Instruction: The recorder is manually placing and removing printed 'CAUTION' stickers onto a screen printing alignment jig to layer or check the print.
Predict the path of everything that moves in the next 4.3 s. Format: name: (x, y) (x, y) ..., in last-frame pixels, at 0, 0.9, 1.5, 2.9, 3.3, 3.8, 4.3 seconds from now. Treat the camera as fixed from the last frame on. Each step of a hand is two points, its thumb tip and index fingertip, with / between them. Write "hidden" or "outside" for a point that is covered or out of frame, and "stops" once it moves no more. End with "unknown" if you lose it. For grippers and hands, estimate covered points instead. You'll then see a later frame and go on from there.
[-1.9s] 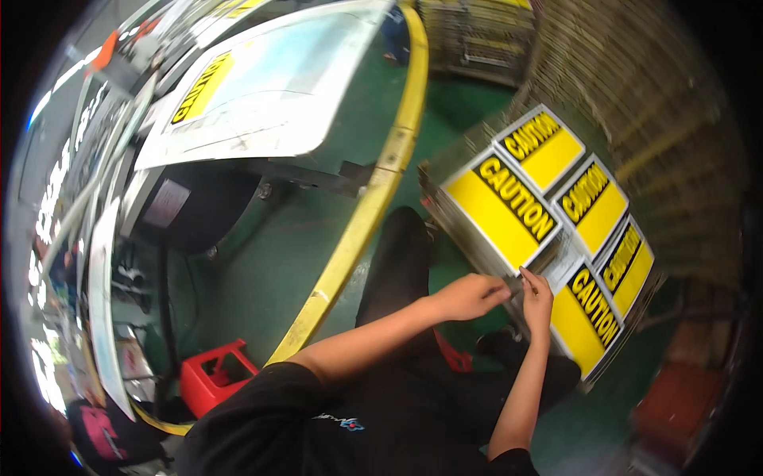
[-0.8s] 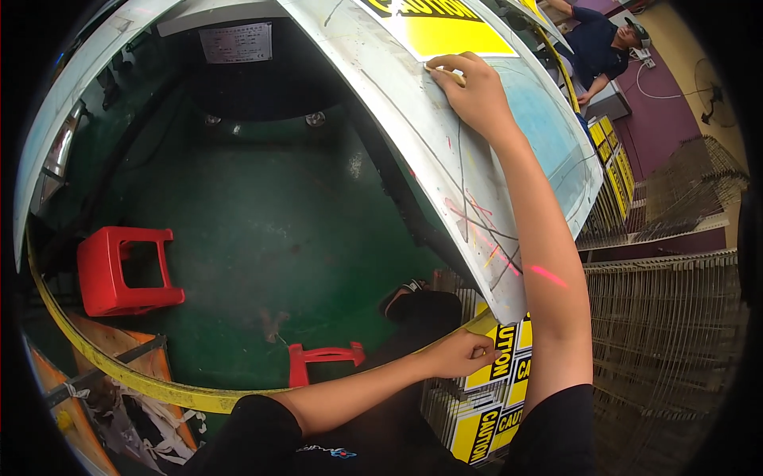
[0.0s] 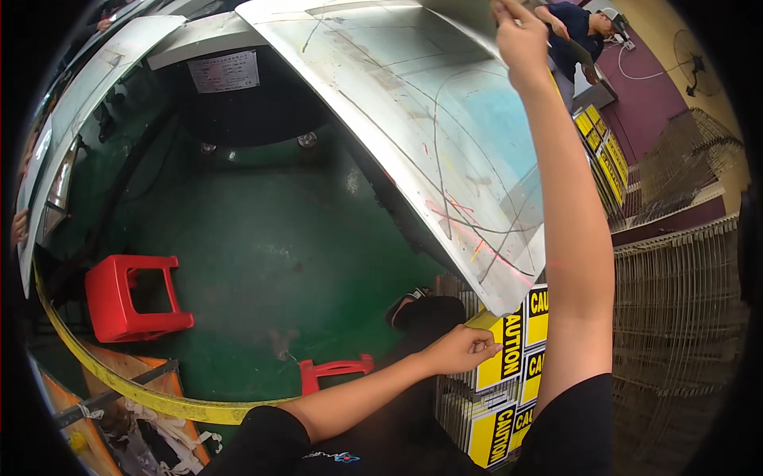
yellow CAUTION sign: (459, 18) (517, 320) (553, 391) (533, 418) stops
wire drying rack shelf: hidden hidden hidden hidden hidden (639, 392) (643, 362)
small pale stick tool: hidden (527, 426) (521, 458) (508, 472) (514, 469) hidden hidden
left hand: (500, 347)/(484, 355) (510, 401)/(509, 382) (544, 423)/(544, 421) (521, 440)/(517, 439) (507, 438)/(498, 437) (466, 348)/(459, 340) (460, 373)/(456, 366)
right hand: (500, 7)/outside (519, 423)/(530, 419) (519, 457)/(527, 456) (507, 473)/(511, 472) (514, 471)/(518, 469) (617, 415)/(619, 408) (638, 413)/(636, 413)

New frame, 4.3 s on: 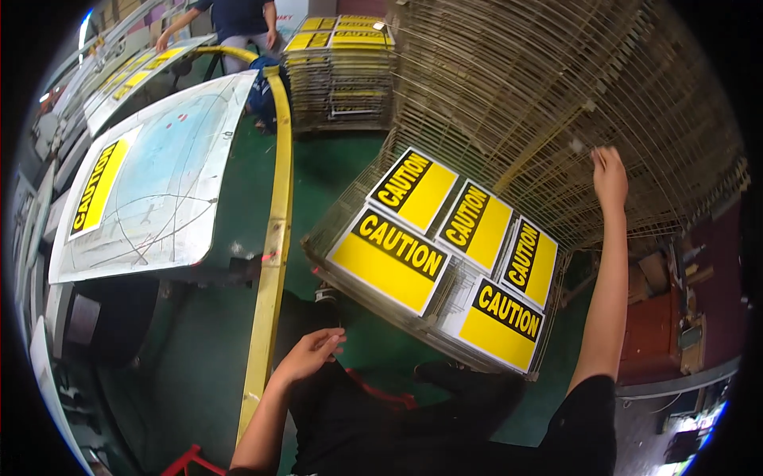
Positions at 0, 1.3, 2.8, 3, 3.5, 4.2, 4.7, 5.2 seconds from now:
yellow CAUTION sign: (99, 187) (99, 187) (129, 182) (179, 231) (231, 305) (434, 259) (386, 265) (398, 265)
wire drying rack shelf: (531, 113) hidden hidden hidden (455, 275) stops
small pale stick tool: hidden (106, 227) hidden hidden (353, 390) hidden hidden hidden
left hand: (336, 337)/(341, 331) (367, 328)/(369, 333) (354, 319)/(362, 308) (301, 320)/(283, 281) (230, 413)/(199, 399) (365, 230)/(376, 236) (346, 225)/(346, 233) (347, 231)/(340, 232)
right hand: (595, 153)/(595, 155) (104, 232)/(101, 225) (164, 152)/(153, 149) (265, 225)/(243, 222) (350, 398)/(328, 404) (400, 353)/(390, 347) (412, 355)/(404, 349) (433, 322)/(437, 312)

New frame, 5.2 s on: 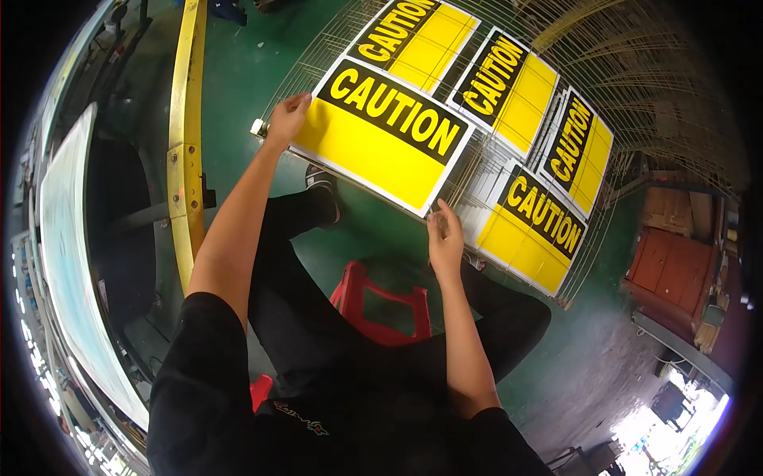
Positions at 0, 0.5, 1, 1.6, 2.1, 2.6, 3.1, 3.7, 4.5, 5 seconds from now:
yellow CAUTION sign: hidden hidden (51, 176) (51, 176) (51, 176) (51, 176) (48, 187) hidden (107, 198) (383, 60)
wire drying rack shelf: (467, 155) (474, 148) (471, 140) (459, 131) (477, 136) stops
small pale stick tool: hidden hidden hidden hidden (178, 71) (47, 215) (50, 215) (72, 232) (206, 301) hidden
left hand: (312, 94)/(308, 96) (274, 105)/(273, 119) (266, 107)/(270, 123) (278, 118)/(281, 134) (320, 116)/(320, 113) (309, 245)/(324, 242) (303, 235)/(314, 214) (296, 235)/(305, 206) (182, 278)/(148, 265) (268, 105)/(288, 83)
right hand: (432, 216)/(439, 201) (563, 270)/(562, 265) (563, 255)/(564, 248) (549, 192)/(549, 187) (177, 81)/(176, 47) (48, 225)/(49, 216) (51, 220)/(49, 222) unknown

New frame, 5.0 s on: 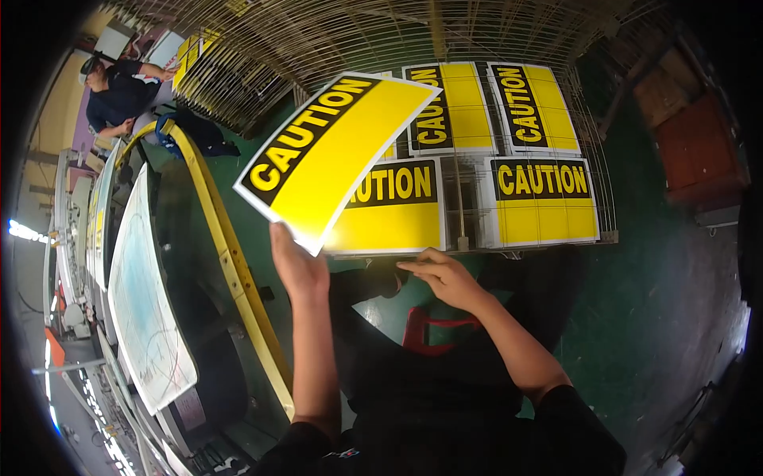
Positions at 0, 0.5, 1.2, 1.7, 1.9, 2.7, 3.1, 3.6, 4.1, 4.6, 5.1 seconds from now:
yellow CAUTION sign: (334, 155) (346, 124) (356, 113) (361, 121) stops
yellow CAUTION sign: hidden hidden hidden (107, 227) (107, 227) (107, 227) (134, 340) (120, 327) (119, 334) (134, 370) (197, 338)
left hand: (278, 221)/(284, 203) (352, 161)/(340, 161) (361, 142)/(356, 137) (340, 233)/(346, 224) (272, 289)/(288, 273) (256, 276)/(276, 278) (258, 275)/(270, 277) (258, 275)/(271, 275) (261, 273)/(274, 264) (243, 282)/(263, 273) (224, 390)/(224, 359)
right hand: (422, 274)/(403, 263) (439, 252)/(425, 243) (441, 250)/(428, 242) (441, 246)/(428, 238) (431, 236)/(420, 229) (143, 354)/(141, 354) (145, 352)/(145, 351) (120, 348)/(118, 350) (108, 346)/(108, 347) (113, 361)/(111, 365) (201, 335)/(184, 352)

